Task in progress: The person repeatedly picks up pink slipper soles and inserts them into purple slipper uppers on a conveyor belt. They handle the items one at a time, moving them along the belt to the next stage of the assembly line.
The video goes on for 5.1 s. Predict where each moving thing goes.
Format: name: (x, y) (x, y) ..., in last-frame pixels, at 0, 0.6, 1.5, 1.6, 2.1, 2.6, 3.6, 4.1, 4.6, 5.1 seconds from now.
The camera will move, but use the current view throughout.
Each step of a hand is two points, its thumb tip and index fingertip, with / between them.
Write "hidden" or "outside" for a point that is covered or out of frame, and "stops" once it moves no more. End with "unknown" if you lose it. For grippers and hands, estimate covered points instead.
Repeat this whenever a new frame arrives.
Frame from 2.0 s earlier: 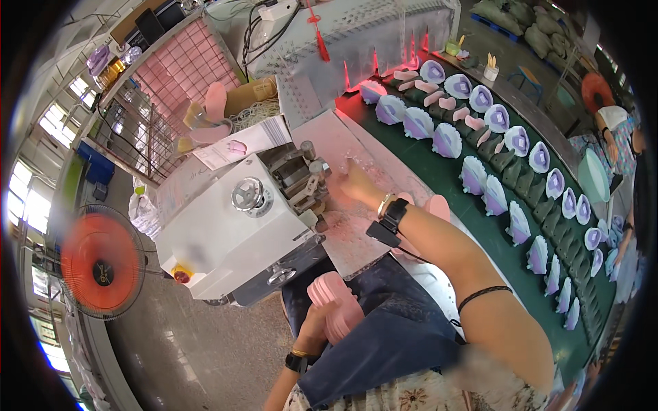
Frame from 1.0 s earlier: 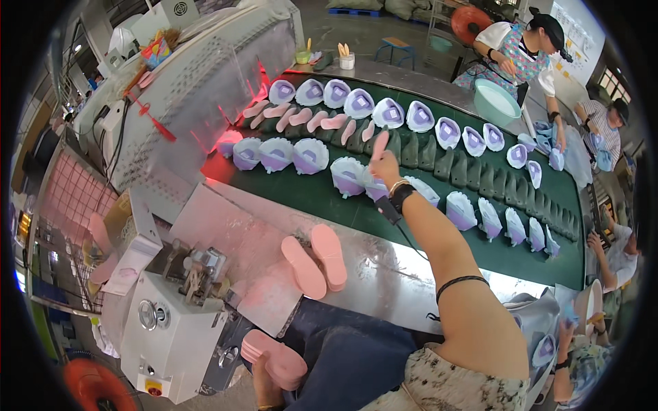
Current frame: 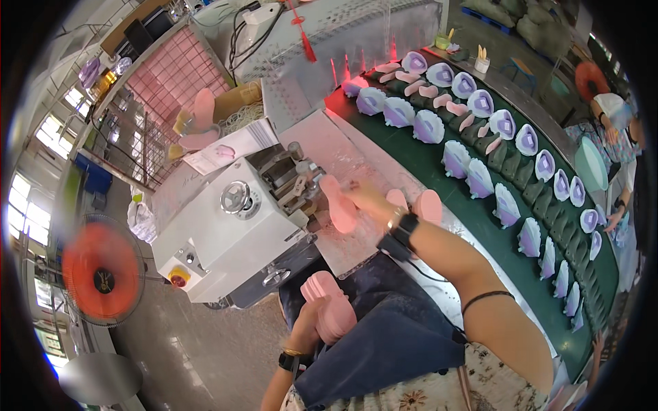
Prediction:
stack of pink insoles: (329, 305) (329, 316) (335, 298) (337, 294) (327, 296) (326, 309) (335, 300) (336, 303) (337, 325) (335, 316)
pink insole: (338, 203) (326, 180) (505, 144) stops
pink insole: hidden hidden hidden hidden (349, 239) (343, 178) (521, 165) (518, 158) stops
pink insole: hidden hidden hidden hidden hidden hidden hidden (365, 282) (341, 188) (356, 149)
left hand: (327, 298)/(336, 291) (326, 311)/(331, 304) (331, 289)/(335, 282) (333, 288)/(337, 282) (327, 289)/(334, 277) (323, 304)/(332, 293) (330, 291)/(336, 285) (339, 289)/(346, 285) (335, 322)/(343, 307) (329, 313)/(335, 305)
right hand: (342, 193)/(343, 190) (328, 168)/(330, 170) (460, 153)/(461, 145) (407, 191)/(405, 185) (348, 237)/(349, 230) (352, 178)/(354, 161) (513, 174)/(517, 168) (364, 272)/(368, 268) (350, 183)/(351, 178) (347, 160)/(351, 162)

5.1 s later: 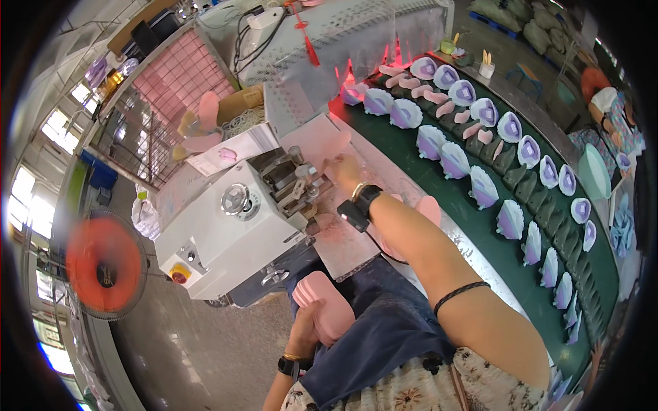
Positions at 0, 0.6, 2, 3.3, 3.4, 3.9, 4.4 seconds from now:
stack of pink insoles: (324, 305) (334, 296) (335, 319) (340, 299) (330, 307) (327, 319) (324, 319)
pink insole: (334, 149) (512, 163) (506, 153) stops
pink insole: hidden hidden (326, 189) (521, 166) stops
pink insole: hidden hidden hidden (357, 290) (351, 285) (337, 192) (353, 152)
left hand: (318, 302)/(324, 295) (330, 289)/(336, 282) (331, 317)/(343, 309) (336, 291)/(344, 288) (330, 292)/(338, 290) (324, 316)/(334, 306) (317, 315)/(324, 307)
right hand: (327, 161)/(331, 162) (501, 170)/(502, 168) (332, 175)/(337, 174) (354, 279)/(360, 275) (349, 269)/(350, 265) (347, 189)/(349, 179) (345, 165)/(349, 169)

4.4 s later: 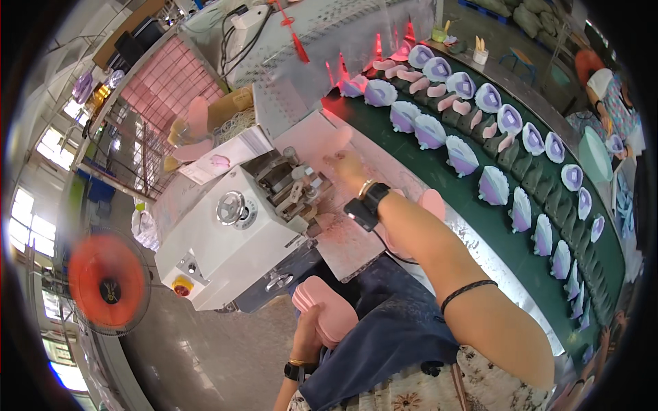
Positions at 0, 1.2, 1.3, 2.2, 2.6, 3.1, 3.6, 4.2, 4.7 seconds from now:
stack of pink insoles: (326, 309) (334, 294) (334, 297) (342, 322) (344, 310) (353, 306) (337, 312) (343, 323) (344, 317)
pink insole: (334, 144) (515, 146) stops
pink insole: hidden (358, 242) (356, 232) (336, 141) (511, 155) (524, 159) stops
pink insole: hidden hidden hidden hidden hidden hidden (369, 237) (340, 203) (465, 142)
left hand: (318, 307)/(324, 298) (331, 285)/(337, 280) (331, 287)/(339, 282) (337, 321)/(344, 314) (340, 306)/(346, 300) (351, 300)/(356, 293) (336, 305)/(343, 295) (340, 324)/(349, 311) (335, 318)/(340, 310)
right hand: (328, 158)/(333, 161) (358, 239)/(358, 234) (355, 228)/(356, 222) (332, 159)/(336, 160) (501, 168)/(505, 167) (457, 173)/(457, 170) (363, 226)/(366, 223) (347, 180)/(355, 176) (442, 150)/(443, 154)

